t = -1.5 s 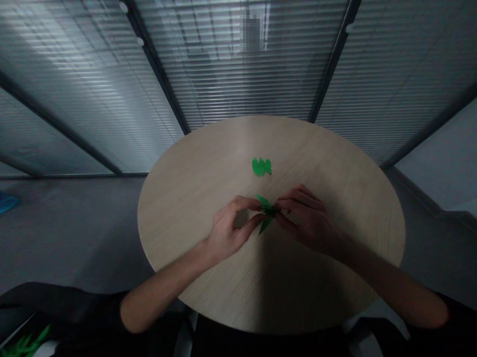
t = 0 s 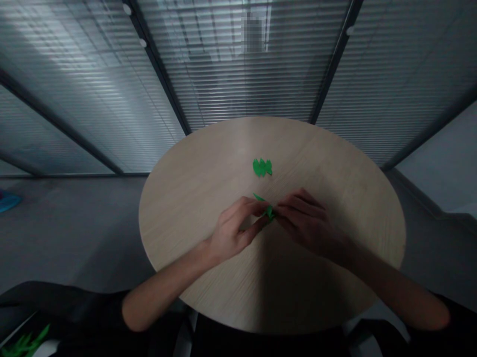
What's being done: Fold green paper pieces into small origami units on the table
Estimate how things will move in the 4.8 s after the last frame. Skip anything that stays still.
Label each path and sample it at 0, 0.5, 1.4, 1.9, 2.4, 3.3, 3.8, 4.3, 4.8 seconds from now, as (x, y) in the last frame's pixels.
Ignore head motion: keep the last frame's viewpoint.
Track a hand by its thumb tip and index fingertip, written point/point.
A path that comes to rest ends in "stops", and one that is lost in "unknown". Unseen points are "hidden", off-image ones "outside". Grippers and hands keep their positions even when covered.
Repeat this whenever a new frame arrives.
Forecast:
green origami paper: (268, 210) (267, 205) (267, 210) (266, 201) (264, 202) (269, 200) (271, 200) (273, 205) (267, 198)
left hand: (267, 221)/(270, 210) (257, 212)/(261, 208) (256, 209)/(261, 196) (268, 209)/(264, 207) (270, 211)/(272, 206) (268, 205)/(265, 203) (258, 197)/(253, 202) (260, 214)/(265, 209) (253, 202)/(256, 202)
right hand: (276, 215)/(270, 217) (285, 203)/(276, 195) (278, 210)/(277, 212) (279, 208)/(277, 208) (275, 201)/(274, 190) (270, 205)/(275, 196) (274, 203)/(280, 195) (272, 202)/(285, 193) (280, 206)/(281, 198)

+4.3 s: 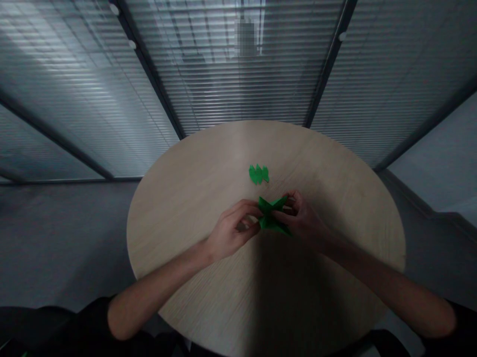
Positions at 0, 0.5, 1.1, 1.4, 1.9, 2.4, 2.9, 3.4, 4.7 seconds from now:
green origami paper: (271, 214) (265, 207) (267, 210) (267, 211) (268, 211) (268, 213) (268, 210) (266, 216) (262, 221)
left hand: (258, 224)/(263, 219) (251, 211)/(254, 211) (255, 216)/(263, 212) (255, 219)/(262, 216) (261, 216)/(264, 210) (264, 220)/(267, 215) (269, 214)/(267, 216) (267, 212)/(263, 220) (260, 202)/(255, 220)
right hand: (270, 211)/(283, 200) (279, 215)/(279, 207) (275, 218)/(267, 214) (274, 216)/(272, 212) (273, 215)/(271, 216) (272, 217)/(273, 221) (269, 217)/(268, 211) (266, 220)/(268, 223) (257, 230)/(262, 242)

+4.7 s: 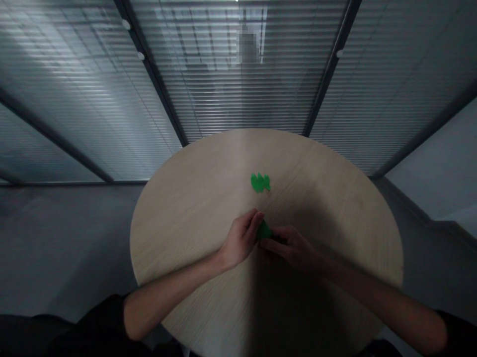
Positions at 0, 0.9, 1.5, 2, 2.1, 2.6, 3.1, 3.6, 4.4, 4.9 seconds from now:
green origami paper: (264, 231) (269, 218) (272, 221) (272, 217) (272, 216) (274, 215) (269, 221) stops
left hand: (262, 212)/(257, 230) (265, 223)/(264, 218) (260, 231)/(270, 229) (265, 237)/(276, 229) (264, 237)/(276, 229) (264, 240)/(272, 231) (265, 223)/(263, 227) (268, 224)/(265, 232) (269, 220)/(264, 225) (268, 223)/(265, 220)
right hand: (260, 241)/(264, 253) (268, 226)/(269, 238) (269, 223)/(268, 240) (270, 225)/(268, 237) (272, 225)/(269, 237) (274, 219)/(270, 231) (270, 222)/(270, 236) (272, 220)/(272, 231) (274, 217)/(274, 232) (271, 218)/(270, 229)

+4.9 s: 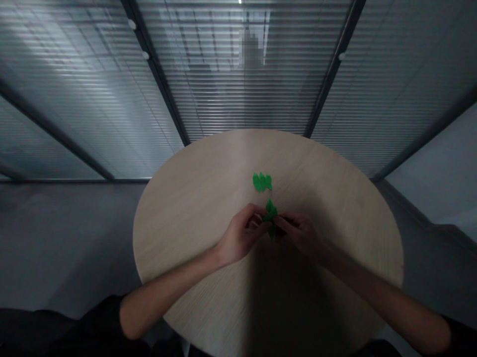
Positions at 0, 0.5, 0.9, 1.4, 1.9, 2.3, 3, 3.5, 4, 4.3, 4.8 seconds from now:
green origami paper: (271, 218) (268, 219) (269, 219) (270, 219) (269, 219) (267, 222) (262, 221) (266, 229) (268, 238) stops
left hand: (269, 222)/(267, 219) (265, 217)/(266, 223) (270, 224)/(268, 220) (271, 223)/(267, 208) (272, 218)/(264, 227) (273, 217)/(264, 230) (269, 212)/(261, 233) (275, 221)/(266, 238) (279, 231)/(265, 250) (278, 228)/(263, 245) (271, 216)/(259, 232)
right hand: (273, 217)/(271, 229) (275, 217)/(270, 229) (273, 220)/(270, 228) (272, 219)/(272, 226) (271, 220)/(270, 228) (266, 230)/(266, 237) (265, 237)/(271, 250) (267, 235)/(265, 247) (268, 242)/(266, 256) (269, 241)/(274, 256) (270, 239)/(275, 254)

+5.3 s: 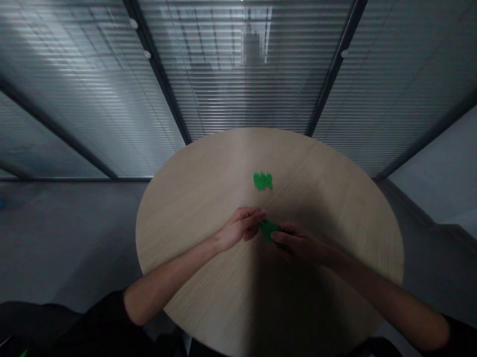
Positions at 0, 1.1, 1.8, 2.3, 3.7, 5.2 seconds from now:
green origami paper: (271, 231) (265, 225) stops
left hand: (268, 212)/(256, 227) (263, 205)/(258, 212) (270, 217)/(264, 228) (261, 221)/(260, 215) (264, 232)/(268, 232) (262, 229)/(259, 231)
right hand: (271, 234)/(276, 246) (267, 226)/(275, 238) (271, 222)/(277, 238) (274, 223)/(271, 225) (273, 233)/(267, 230) (271, 228)/(273, 230)

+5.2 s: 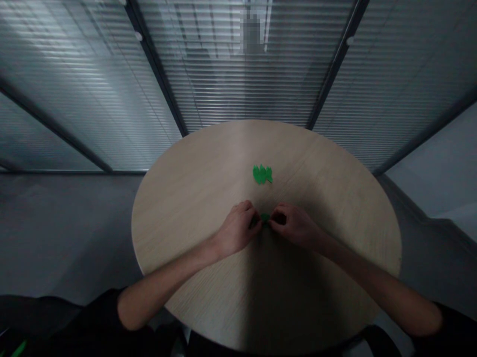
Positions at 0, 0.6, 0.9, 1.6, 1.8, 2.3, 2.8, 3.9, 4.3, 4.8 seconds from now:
green origami paper: (265, 219) (266, 219) (265, 219) (265, 219) (266, 217) (266, 218) (265, 221) (267, 208) (267, 211) (264, 219)
left hand: (261, 223)/(258, 225) (261, 222)/(258, 225) (261, 221)/(258, 225) (259, 222)/(257, 218) (262, 219)/(261, 214) (262, 222)/(261, 217) (260, 222)/(262, 215) (271, 217)/(270, 217) (267, 223)/(266, 222) (263, 225)/(265, 221)
right hand: (270, 222)/(272, 224) (270, 221)/(272, 223) (270, 221)/(273, 223) (270, 221)/(274, 213) (268, 221)/(273, 212) (271, 221)/(273, 212) (273, 222)/(271, 218) (271, 220)/(268, 216) (268, 221)/(266, 217) (270, 223)/(267, 222)

